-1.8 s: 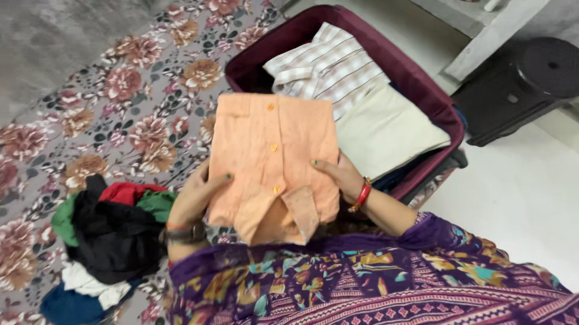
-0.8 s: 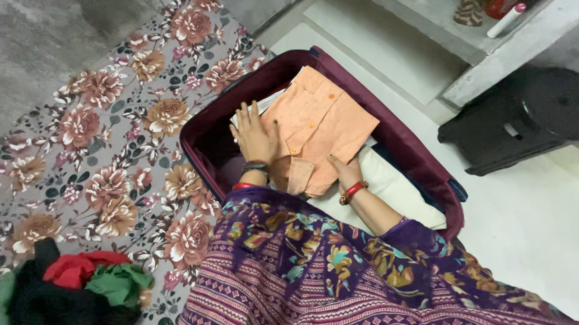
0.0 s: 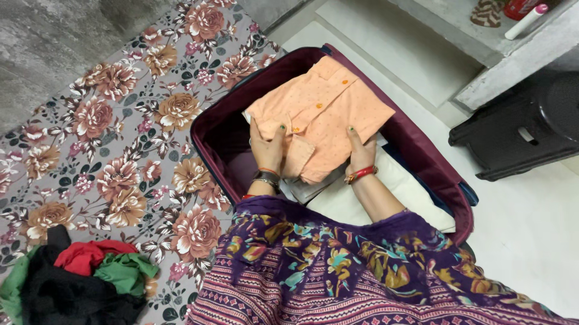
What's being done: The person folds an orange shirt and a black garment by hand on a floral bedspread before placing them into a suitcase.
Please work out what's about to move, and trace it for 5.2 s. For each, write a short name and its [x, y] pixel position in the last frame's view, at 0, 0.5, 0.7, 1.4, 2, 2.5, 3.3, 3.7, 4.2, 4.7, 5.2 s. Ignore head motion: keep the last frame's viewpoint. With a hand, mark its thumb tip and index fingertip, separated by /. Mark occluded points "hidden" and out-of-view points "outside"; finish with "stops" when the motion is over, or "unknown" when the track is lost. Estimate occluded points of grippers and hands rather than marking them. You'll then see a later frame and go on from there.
folded orange shirt: [318, 117] [324, 121] [342, 44] stops
black trousers: [72, 296] [72, 296] [72, 296] [72, 296] [72, 296] [72, 296] [135, 212] [117, 239] [224, 284] [241, 297] [279, 273]
left hand: [283, 128]/[254, 115] [311, 132]/[285, 104] [313, 133]/[293, 106] [316, 130]/[291, 102] [306, 149]/[280, 121] [217, 221]/[188, 208] [188, 233]/[177, 226] [176, 237]/[164, 239] outside outside/[246, 317] outside
right hand: [349, 129]/[360, 121] [359, 141]/[392, 114] [327, 118]/[339, 88] [323, 102]/[334, 72] [323, 122]/[334, 90] [312, 160]/[314, 135] [321, 245]/[316, 226] [247, 279]/[242, 260] [247, 269]/[245, 269] [316, 307]/[308, 307] [315, 264]/[302, 263]

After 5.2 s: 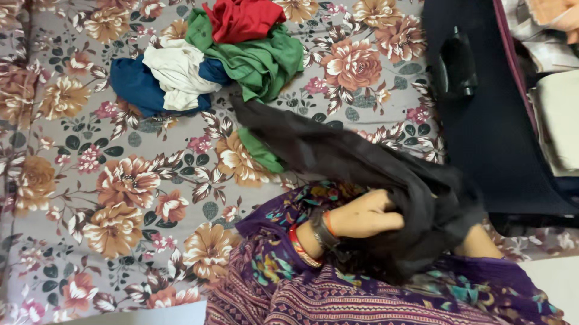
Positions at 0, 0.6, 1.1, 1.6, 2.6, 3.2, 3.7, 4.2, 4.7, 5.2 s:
black trousers: [389, 176] [382, 240] [398, 290] [372, 263] outside [429, 279] outside [498, 291] [375, 242] [402, 310]
left hand: [401, 222]/[420, 214] [350, 203]/[356, 184] [338, 197]/[363, 193] [284, 155]/[282, 151] [368, 228]/[363, 215] [333, 197]/[323, 180] [462, 227]/[471, 188] [387, 215]/[388, 201] [348, 202]/[354, 195] [288, 206]/[251, 188]
right hand: [421, 195]/[403, 189] [426, 161]/[409, 147] [464, 177]/[464, 160] [484, 177]/[480, 177] [432, 218]/[467, 178] [527, 170]/[506, 160] [483, 212]/[473, 185] [487, 204]/[477, 173] [408, 245]/[406, 194] [401, 240]/[418, 204]

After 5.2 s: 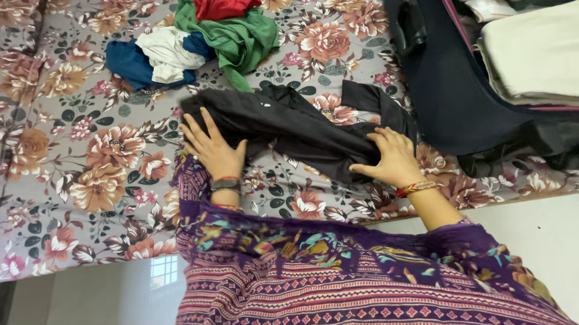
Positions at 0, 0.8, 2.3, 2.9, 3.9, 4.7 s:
black trousers: [294, 126] [255, 146] [268, 155] [256, 154] [254, 148] [258, 156]
left hand: [245, 142]/[203, 112] [207, 139]/[198, 134] [264, 140]/[260, 133] [191, 96]/[190, 93] [174, 103]/[172, 101] [302, 194]/[299, 169]
right hand: [355, 173]/[370, 138] [369, 138]/[380, 121] [382, 111]/[384, 96] [379, 97]/[381, 91] [429, 87]/[421, 82] [402, 157]/[403, 150]

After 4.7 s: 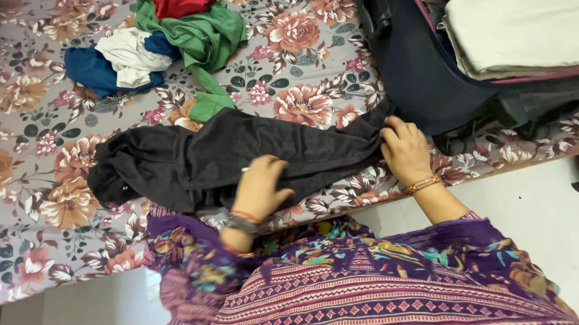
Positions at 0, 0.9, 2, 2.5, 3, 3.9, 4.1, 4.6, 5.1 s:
black trousers: [240, 155] [244, 160] [240, 164] [224, 163] [218, 164] [231, 162] stops
left hand: [287, 190]/[283, 165] [268, 166]/[274, 151] [222, 145]/[219, 137] [339, 134]/[336, 123] [326, 139]/[328, 133] [315, 138]/[315, 127] [294, 137]/[293, 126] [296, 151]/[291, 142] [280, 143]/[273, 139]
right hand: [384, 144]/[384, 136] [409, 122]/[402, 112] [367, 120]/[363, 109] [353, 131]/[351, 112] [343, 148]/[343, 139] [374, 123]/[376, 115] [391, 115]/[395, 107] stops

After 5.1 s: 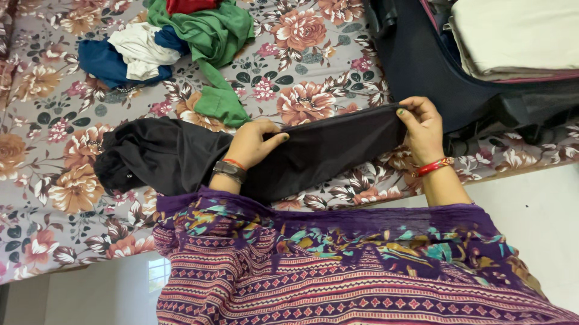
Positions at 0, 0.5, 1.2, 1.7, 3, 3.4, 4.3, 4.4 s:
black trousers: [240, 158] [234, 111] [239, 125] [243, 133] [236, 140] [243, 139] [255, 135] [257, 135]
left hand: [284, 138]/[278, 135] [227, 61]/[225, 58] [256, 116]/[256, 111] [279, 159]/[284, 150] [290, 151]/[277, 132] [274, 120]/[269, 107] [253, 111]/[255, 108] [249, 111]/[250, 108]
right hand: [399, 112]/[403, 104] [383, 75]/[383, 66] [398, 90]/[398, 82] [399, 142]/[396, 132] [374, 107]/[371, 101] [392, 104]/[392, 98] [415, 100]/[409, 100] [414, 102]/[408, 99]

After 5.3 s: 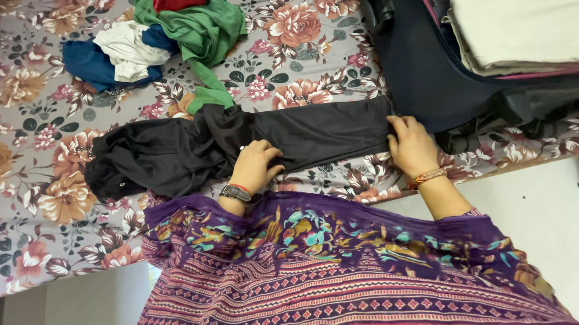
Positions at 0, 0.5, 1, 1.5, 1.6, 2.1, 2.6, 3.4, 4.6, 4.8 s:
black trousers: [240, 140] [238, 143] [238, 143] [239, 142] [239, 143] [239, 142] [237, 143] [240, 136] [231, 37] [240, 67]
left hand: [281, 166]/[279, 156] [281, 169]/[276, 163] [279, 166]/[274, 163] [275, 158]/[272, 155] [278, 169]/[277, 163] [272, 170]/[276, 159] [299, 146]/[299, 136] [233, 145]/[228, 142] [83, 96]/[42, 62] [80, 103]/[65, 74]
right hand: [390, 137]/[388, 121] [390, 134]/[385, 127] [395, 132]/[392, 121] [395, 137]/[388, 131] [392, 147]/[388, 139] [390, 139]/[387, 133] [308, 145]/[304, 135] [368, 92]/[364, 86] [415, 43]/[407, 29] [432, 43]/[424, 34]

